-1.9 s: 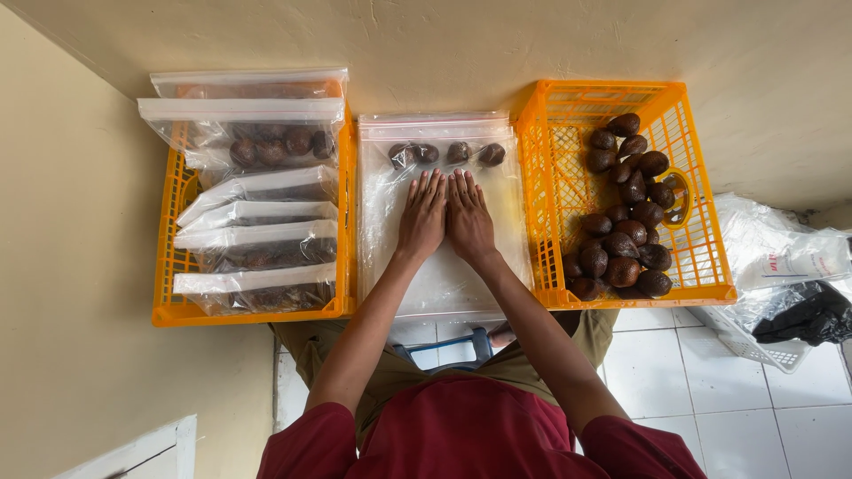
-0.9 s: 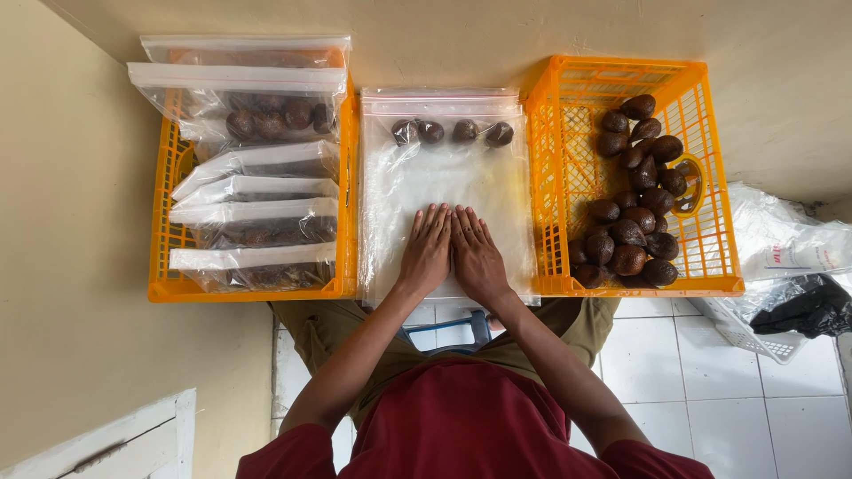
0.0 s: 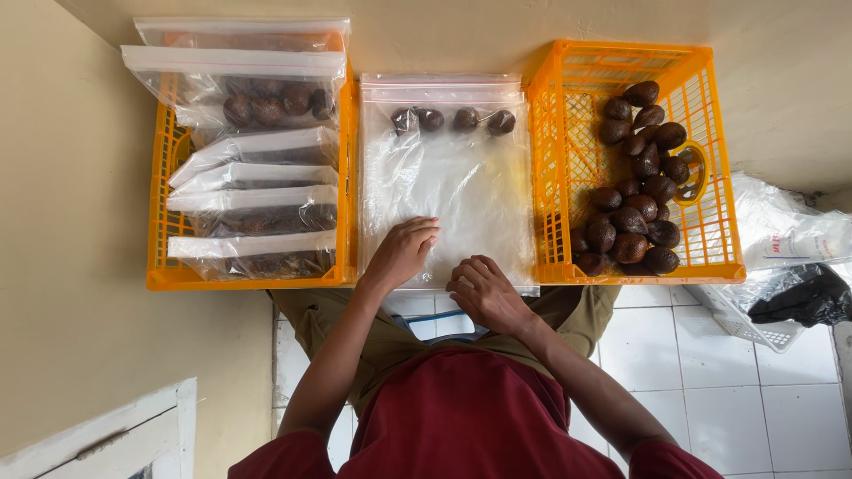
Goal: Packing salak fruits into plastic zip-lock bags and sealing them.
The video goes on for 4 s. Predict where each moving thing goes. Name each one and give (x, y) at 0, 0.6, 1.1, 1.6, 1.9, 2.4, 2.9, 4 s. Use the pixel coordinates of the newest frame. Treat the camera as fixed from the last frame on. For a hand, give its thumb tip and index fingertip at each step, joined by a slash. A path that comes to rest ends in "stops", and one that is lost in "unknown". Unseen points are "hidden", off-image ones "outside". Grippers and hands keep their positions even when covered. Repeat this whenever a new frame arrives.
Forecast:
clear zip-lock bag with four salak fruits: (449, 192) (449, 185) (442, 157) (441, 141) (472, 140) (477, 142) (474, 138) (473, 153)
left hand: (434, 240)/(441, 236) (430, 236)/(435, 227) (391, 202)/(379, 192) (392, 164)/(381, 161) (410, 100)/(403, 99) (429, 87)/(420, 86) (420, 91)/(413, 91) (435, 105)/(430, 105)
right hand: (450, 297)/(446, 286) (459, 273)/(451, 271) (471, 195)/(469, 196) (491, 163)/(487, 162) (475, 106)/(478, 80) (462, 100)/(471, 96) (455, 105)/(461, 89) (451, 101)/(450, 97)

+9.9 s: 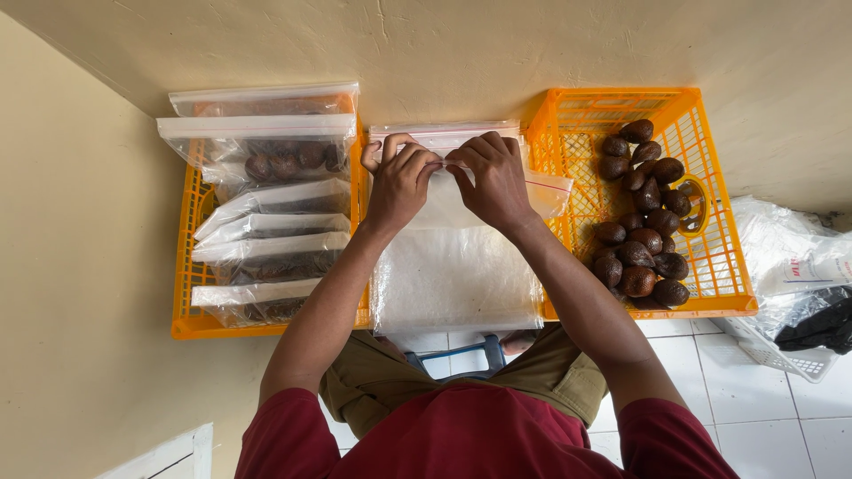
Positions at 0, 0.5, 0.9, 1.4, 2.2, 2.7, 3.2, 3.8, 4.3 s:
clear zip-lock bag with four salak fruits: (465, 188) (460, 187) (455, 185) (450, 182) (443, 179) stops
right hand: (451, 165)/(452, 163) (451, 165)/(451, 161) (452, 166)/(454, 160) (454, 166)/(455, 164) (454, 170)/(455, 165) (461, 163)/(463, 165) (463, 165)/(465, 166) (463, 174)/(462, 170) (473, 171)/(471, 167)

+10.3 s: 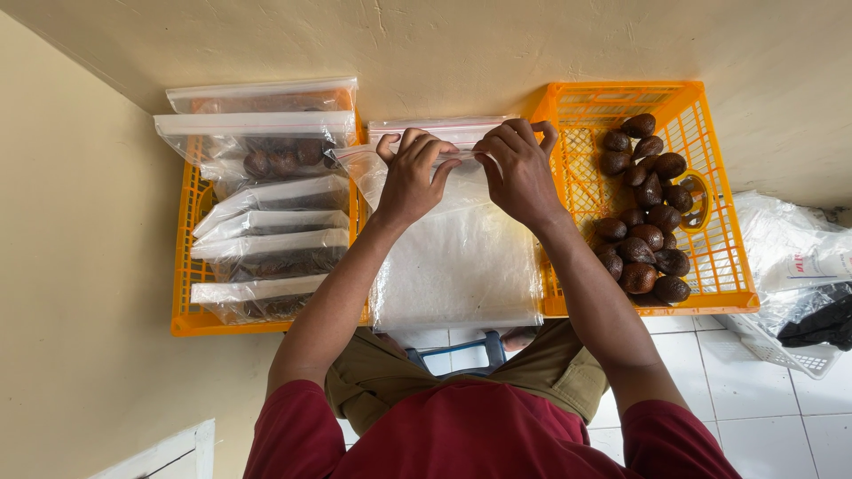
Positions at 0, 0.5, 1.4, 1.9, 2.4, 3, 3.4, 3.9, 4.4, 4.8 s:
clear zip-lock bag with four salak fruits: (438, 177) (440, 177) (439, 178) (441, 179) (441, 180) (454, 180) (460, 181) (464, 184) (468, 187) (471, 189)
right hand: (478, 153)/(478, 154) (476, 154)/(475, 154) (468, 158)/(469, 156) (468, 157)/(469, 156) (471, 154)/(467, 156) (478, 153)/(475, 154) (472, 155)/(470, 158) (464, 167)/(466, 165) stops

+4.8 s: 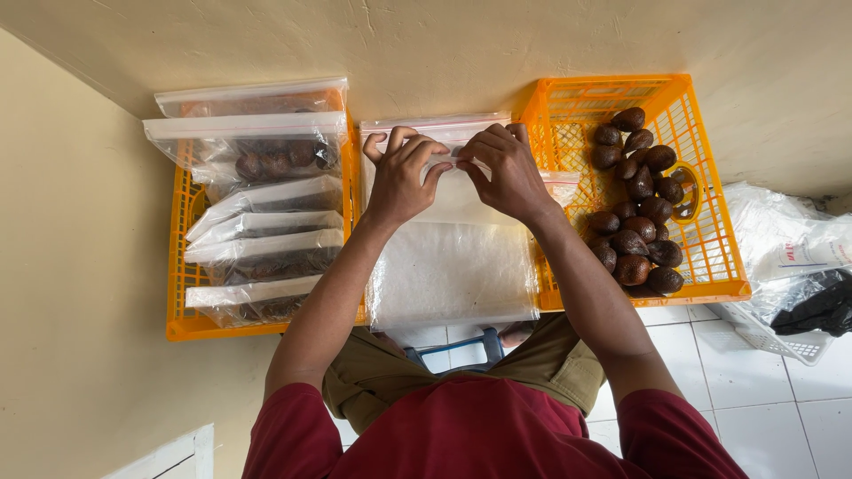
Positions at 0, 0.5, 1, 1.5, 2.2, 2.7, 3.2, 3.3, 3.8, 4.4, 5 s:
clear zip-lock bag with four salak fruits: (465, 186) (466, 187) (469, 186) (470, 185) (470, 187) (468, 190) (460, 171) (461, 165) (459, 140) stops
left hand: (451, 161)/(445, 155) (446, 157)/(442, 159) (447, 156)/(440, 159) (445, 155)/(439, 154) (446, 156)/(437, 155) (443, 156)/(438, 158) (392, 134)/(382, 140) (376, 129)/(366, 135) (344, 115)/(336, 110) (356, 130)/(359, 115) (361, 107)/(363, 105)
right hand: (461, 163)/(461, 162) (464, 161)/(463, 162) (462, 169)/(458, 157) (459, 165)/(461, 154) (461, 153)/(461, 154) (438, 167)/(441, 155) (500, 161)/(511, 160) (544, 156)/(554, 154) (588, 122)/(588, 102) (576, 157)/(589, 115) (583, 112)/(585, 103)

